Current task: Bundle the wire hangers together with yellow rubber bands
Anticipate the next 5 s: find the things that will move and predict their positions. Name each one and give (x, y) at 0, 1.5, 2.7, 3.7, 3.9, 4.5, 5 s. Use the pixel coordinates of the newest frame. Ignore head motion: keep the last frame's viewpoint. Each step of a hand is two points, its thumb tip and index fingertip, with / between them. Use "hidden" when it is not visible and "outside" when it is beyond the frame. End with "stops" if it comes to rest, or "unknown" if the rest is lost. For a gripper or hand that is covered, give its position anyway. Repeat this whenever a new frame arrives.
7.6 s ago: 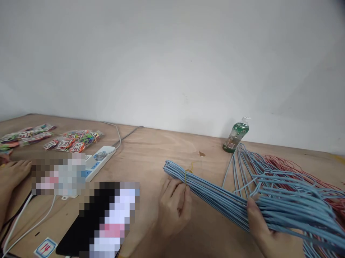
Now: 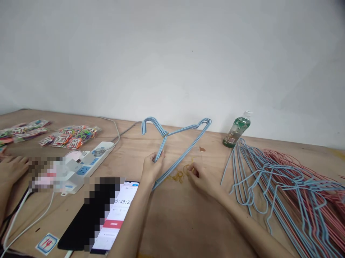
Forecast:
bundle of blue wire hangers: (174, 147) (183, 146) (191, 150) (200, 158) (202, 159) (193, 155) (200, 158)
left hand: (166, 151)/(165, 158) (178, 154)/(172, 163) (189, 165)/(181, 166) (194, 168)/(189, 173) (195, 167)/(189, 176) (188, 163)/(181, 169) (191, 164)/(183, 170)
right hand: (190, 171)/(190, 174) (190, 171)/(193, 168) (188, 170)/(188, 173) (191, 169)/(186, 175) (192, 168)/(184, 168) (218, 153)/(210, 147) (258, 137)/(250, 139)

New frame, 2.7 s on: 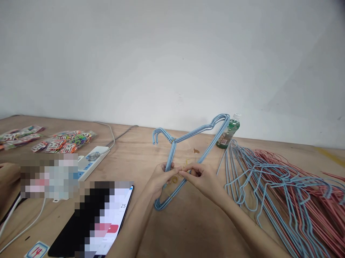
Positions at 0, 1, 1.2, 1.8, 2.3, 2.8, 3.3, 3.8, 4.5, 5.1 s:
bundle of blue wire hangers: (184, 152) (193, 160) (195, 161) (186, 157) (194, 160) (196, 163) (198, 168) (196, 173) (192, 168) (198, 173)
left hand: (183, 167)/(176, 168) (188, 169)/(183, 174) (188, 168)/(183, 178) (182, 165)/(175, 170) (185, 166)/(177, 172) (186, 169)/(181, 175) (182, 167)/(180, 176) (183, 168)/(175, 177) (175, 165)/(174, 171) (180, 168)/(176, 176)
right hand: (181, 171)/(182, 174) (183, 170)/(179, 176) (185, 169)/(178, 170) (209, 154)/(203, 148) (245, 138)/(239, 141) (253, 140)/(245, 145) (248, 160)/(241, 157) (240, 180)/(232, 175) (238, 158)/(226, 153) (250, 173)/(240, 164)

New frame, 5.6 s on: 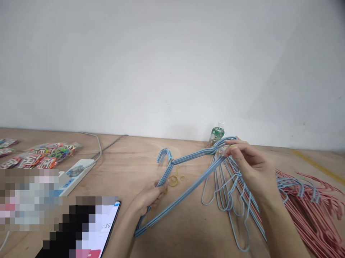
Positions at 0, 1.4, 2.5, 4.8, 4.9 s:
bundle of blue wire hangers: (181, 176) (177, 168) (185, 171) (186, 185) (185, 181)
right hand: (231, 150)/(226, 156) (224, 146)/(225, 141) (227, 147)/(229, 146) (227, 160)/(224, 158) (224, 156)/(220, 155)

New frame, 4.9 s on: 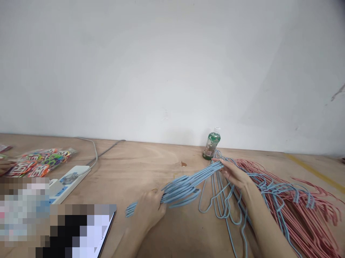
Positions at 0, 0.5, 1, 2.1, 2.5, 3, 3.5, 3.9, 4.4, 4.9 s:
bundle of blue wire hangers: (182, 188) (182, 182) (180, 179) (177, 180) (169, 175) (171, 175) (171, 177) (169, 177) stops
yellow rubber band: hidden hidden hidden hidden hidden hidden hidden (207, 157) (210, 159) (213, 165)
left hand: (159, 202)/(167, 190) (160, 196)/(166, 190) (161, 190)/(166, 184) (163, 183)/(163, 195) (158, 179)/(152, 192) (159, 179)/(155, 191) (160, 180)/(156, 192) (157, 180)/(146, 193) (155, 181)/(142, 194) (154, 181)/(140, 195)
right hand: (220, 162)/(217, 160) (218, 152)/(216, 155) (213, 150)/(205, 154) (217, 151)/(215, 156) (235, 148)/(216, 145) (203, 155)/(195, 157) (217, 150)/(208, 151) (193, 171)/(189, 155) (208, 173)/(202, 153) (222, 179)/(214, 164)

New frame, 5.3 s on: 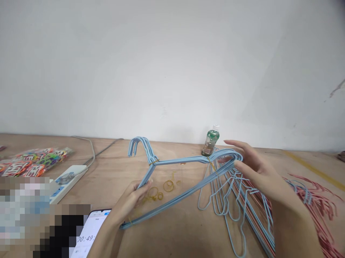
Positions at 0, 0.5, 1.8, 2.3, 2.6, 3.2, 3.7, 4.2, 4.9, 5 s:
bundle of blue wire hangers: (168, 179) (177, 195) (158, 153) stops
yellow rubber band: (214, 167) (218, 191) hidden (181, 159) stops
loose blue wire hangers: (240, 195) (240, 195) (240, 195) (248, 200) (250, 205) (248, 203) (245, 198) (248, 201) (251, 205) (253, 206)
left hand: (152, 181)/(140, 195) (163, 190)/(159, 202) (136, 174)/(135, 172) (151, 183)/(152, 185) (154, 184)/(156, 187) (155, 184)/(156, 186) (155, 185)/(155, 188) (156, 186)/(156, 188) (157, 186)/(158, 190) (158, 186)/(158, 191)
right hand: (230, 161)/(223, 146) (225, 188)/(226, 188) (183, 156)/(183, 154) (236, 173)/(243, 181) (237, 180)/(244, 191) (228, 181)/(245, 193) (224, 171)/(238, 183) (236, 182)/(243, 188) (221, 180)/(224, 185) (227, 183)/(230, 187)

